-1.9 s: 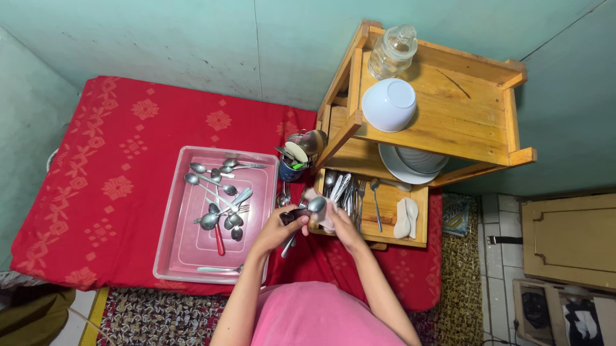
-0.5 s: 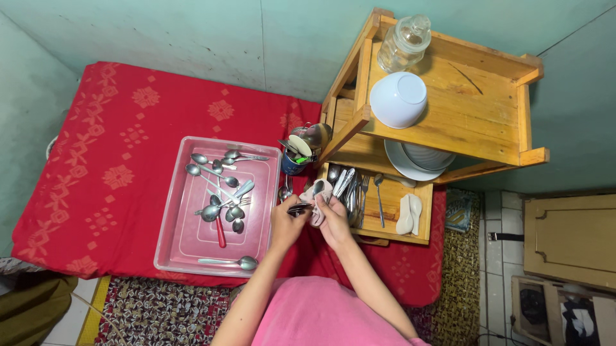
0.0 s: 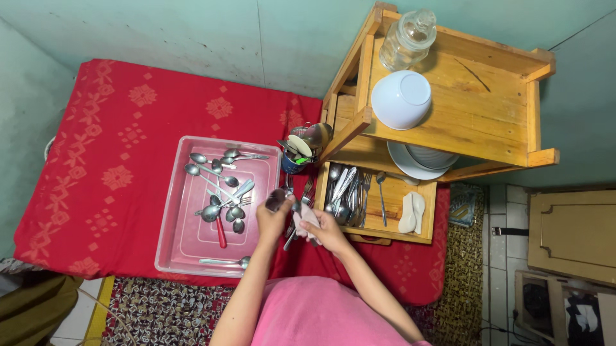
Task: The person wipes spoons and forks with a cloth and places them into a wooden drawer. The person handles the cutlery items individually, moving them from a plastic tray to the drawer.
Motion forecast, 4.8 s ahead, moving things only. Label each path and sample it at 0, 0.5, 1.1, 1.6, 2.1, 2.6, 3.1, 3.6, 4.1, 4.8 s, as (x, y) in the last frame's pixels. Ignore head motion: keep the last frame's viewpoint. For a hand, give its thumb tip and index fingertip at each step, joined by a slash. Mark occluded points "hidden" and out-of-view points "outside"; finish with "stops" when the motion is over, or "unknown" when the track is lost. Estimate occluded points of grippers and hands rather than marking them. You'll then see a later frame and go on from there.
pale pink cloth: (307, 220) (333, 220) (331, 183) (321, 183) (320, 189) (324, 189) (314, 208) (311, 229) (338, 230) (360, 227)
bunch of steel spoons: (276, 202) (273, 192) (299, 209) (299, 202) (296, 203) (301, 206) (287, 201) (259, 197) (317, 219) (302, 219)
steel tablespoon: (295, 206) (305, 202) (317, 197) (318, 194) (320, 192) (321, 189) (306, 202) (286, 201) (329, 208) (345, 224)
left hand: (291, 199)/(288, 199) (284, 192)/(275, 190) (306, 207)/(308, 214) (310, 204)/(313, 208) (307, 203)/(310, 210) (315, 207)/(318, 213) (303, 199)/(300, 200) (271, 189)/(263, 186) (315, 212)/(320, 202) (312, 214)/(313, 203)
right hand: (301, 223)/(300, 220) (331, 220)/(329, 217) (324, 187)/(325, 184) (323, 194)/(318, 181) (319, 204)/(314, 192) (333, 193)/(324, 192) (314, 203)/(309, 208) (308, 228)/(306, 231) (335, 207)/(331, 216) (348, 223)/(348, 223)

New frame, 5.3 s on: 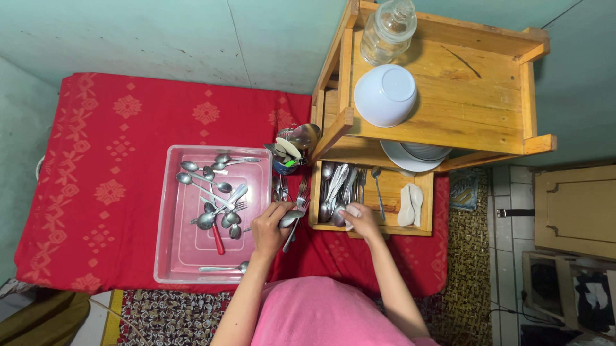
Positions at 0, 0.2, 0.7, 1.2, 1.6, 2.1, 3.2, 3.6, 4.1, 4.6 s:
pale pink cloth: (351, 214) (349, 216) (342, 205) (330, 191) (316, 190) (315, 195) (310, 219) (332, 218) (334, 184) (324, 193)
bunch of steel spoons: (285, 220) (284, 219) (287, 205) (299, 209) (294, 203) (290, 204) (269, 200) (275, 197) (299, 210) (300, 208)
steel tablespoon: hidden hidden hidden (322, 196) hidden hidden (287, 203) (289, 213) (317, 196) (311, 200)
left hand: (293, 213)/(293, 205) (292, 215)/(293, 204) (289, 209)/(289, 208) (307, 215)/(308, 216) (303, 206)/(304, 206) (299, 205)/(300, 208) (281, 198)/(277, 196) (283, 202)/(274, 196) (304, 212)/(311, 217) (305, 208)/(311, 216)
right hand: (340, 211)/(343, 212) (337, 214)/(340, 213) (328, 205)/(335, 203) (320, 195)/(323, 183) (320, 203)/(323, 176) (325, 205)/(318, 185) (307, 220)/(304, 217) (332, 215)/(327, 207) (326, 189)/(327, 184) (324, 204)/(311, 191)

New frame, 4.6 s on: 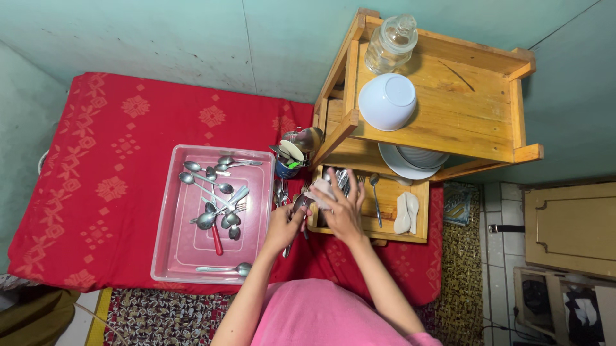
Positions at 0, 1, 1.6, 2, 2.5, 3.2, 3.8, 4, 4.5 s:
pale pink cloth: (322, 192) (319, 201) (308, 220) (328, 224) (347, 218) (333, 204) (327, 202) (332, 198) (311, 206)
bunch of steel spoons: (299, 207) (301, 200) (274, 200) (294, 209) (296, 222) (297, 212) (304, 217) (311, 205) (299, 208)
steel tablespoon: (310, 199) (320, 186) (293, 201) (320, 210) (334, 218) hidden hidden hidden hidden
left hand: (304, 207)/(309, 215) (309, 203)/(311, 209) (287, 194)/(287, 191) (296, 205)/(300, 191) (304, 227)/(309, 196) (297, 213)/(300, 198) (314, 219)/(302, 218) (305, 214)/(300, 209) (302, 206)/(292, 203)
right hand: (322, 204)/(310, 190) (316, 194)/(305, 199) (307, 223)/(302, 221) (337, 209)/(321, 221) (338, 219)/(339, 213) (336, 194)/(327, 197) (316, 212)/(319, 204) (339, 189)/(329, 189) (308, 208)/(304, 206)

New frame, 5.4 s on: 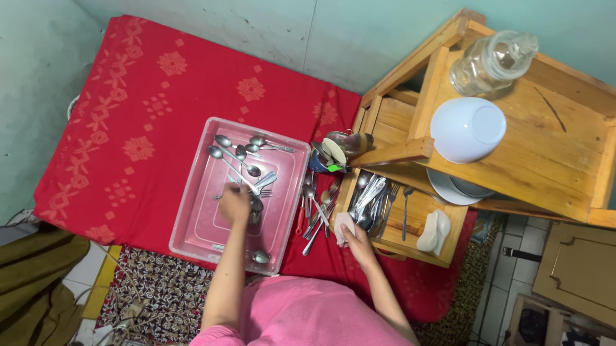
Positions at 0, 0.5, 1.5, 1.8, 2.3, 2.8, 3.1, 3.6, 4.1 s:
pale pink cloth: (344, 227) (343, 226) (348, 238) (378, 227) (363, 214) (357, 218) (340, 229) (369, 239) (376, 217)
steel tablespoon: (229, 193) (225, 184) (350, 229) (367, 230) (353, 234) (360, 214) (320, 216) (370, 236) (363, 223)
left hand: (245, 184)/(235, 188) (237, 186)/(217, 181) (340, 225)/(341, 203) (339, 226)/(323, 229) (342, 229)/(335, 237) (352, 241)/(344, 227) (322, 203)/(328, 203) (361, 243)/(366, 234) (333, 228)/(332, 205)
right hand: (344, 226)/(338, 227) (346, 222)/(339, 225) (352, 228)/(343, 224) (370, 226)/(367, 221) (369, 226)/(368, 207) (361, 219)/(353, 208) (343, 232)/(340, 219) (368, 232)/(359, 229) (367, 214)/(368, 216)

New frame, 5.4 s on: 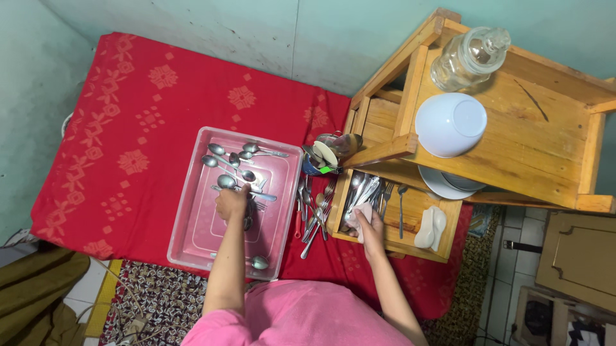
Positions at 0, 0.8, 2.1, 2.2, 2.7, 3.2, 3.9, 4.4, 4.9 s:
pale pink cloth: (362, 217) (353, 213) (342, 206) (333, 209) (331, 219) (362, 235) (379, 232) (360, 215) (362, 212)
steel tablespoon: (230, 183) (337, 221) (343, 231) (333, 229) (340, 228) (336, 216) (370, 235) (354, 219) hidden
left hand: (248, 186)/(237, 195) (318, 225)/(318, 220) (327, 218)/(323, 218) (316, 212)/(316, 206) (326, 221)/(325, 215) (302, 204)/(307, 204) (347, 238)/(349, 230) (325, 226)/(327, 221) (309, 220)/(311, 217)
right hand: (358, 211)/(357, 207) (366, 216)/(354, 207) (341, 209)/(334, 207) (334, 214)/(329, 212) (331, 222)/(326, 224) (360, 234)/(349, 227) (369, 229)/(369, 228) (350, 215)/(353, 213) (350, 214)/(360, 206)

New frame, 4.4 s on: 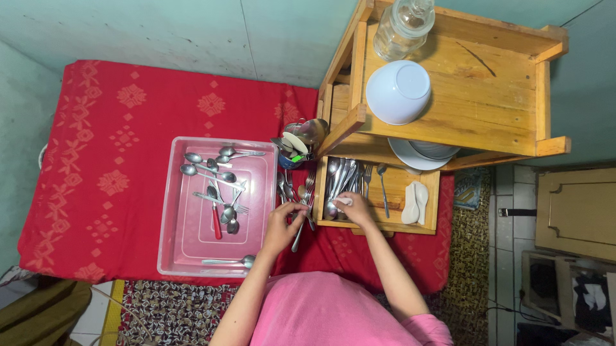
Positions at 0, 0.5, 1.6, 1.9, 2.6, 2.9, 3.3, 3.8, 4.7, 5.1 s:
pale pink cloth: (344, 202) (344, 197) (330, 211) (326, 211) (315, 206) (319, 201) (329, 186) (355, 178) (319, 224) (333, 215)
pair of steel spoons: hidden hidden (190, 167) (191, 169) (203, 168) (216, 177) (310, 194) (323, 200) (255, 173) (298, 184)
left hand: (304, 213)/(305, 208) (290, 211)/(292, 207) (216, 167)/(202, 167) (216, 172)/(218, 170) (210, 173)/(206, 180) (223, 178)/(222, 178) (300, 207)/(298, 198) (310, 215)/(308, 207) (256, 171)/(254, 172) (296, 187)/(293, 189)
right hand: (333, 202)/(336, 201) (333, 201)/(342, 193) (329, 204)/(327, 201) (324, 203)/(322, 201) (318, 209)/(317, 189) (321, 205)/(325, 191) (325, 194)/(328, 173) (352, 179)/(351, 170) (315, 233)/(312, 218) (337, 212)/(325, 210)

